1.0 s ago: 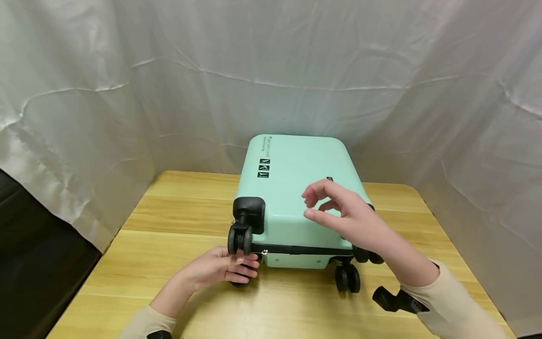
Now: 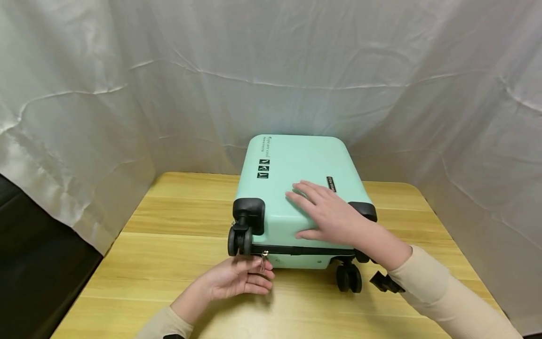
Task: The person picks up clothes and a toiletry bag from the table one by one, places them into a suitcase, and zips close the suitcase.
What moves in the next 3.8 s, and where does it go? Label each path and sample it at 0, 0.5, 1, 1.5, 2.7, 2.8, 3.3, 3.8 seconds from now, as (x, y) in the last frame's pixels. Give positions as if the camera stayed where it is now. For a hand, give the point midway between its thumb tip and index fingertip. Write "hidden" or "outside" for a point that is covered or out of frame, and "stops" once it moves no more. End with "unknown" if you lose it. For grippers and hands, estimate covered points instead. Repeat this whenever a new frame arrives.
metal suitcase zipper pull: (264, 256) (263, 254) (261, 254) (255, 252) hidden hidden (226, 241) (226, 233)
left hand: (266, 265) (261, 263) (257, 261) (249, 261) (226, 250) (225, 248) (224, 246) (224, 234)

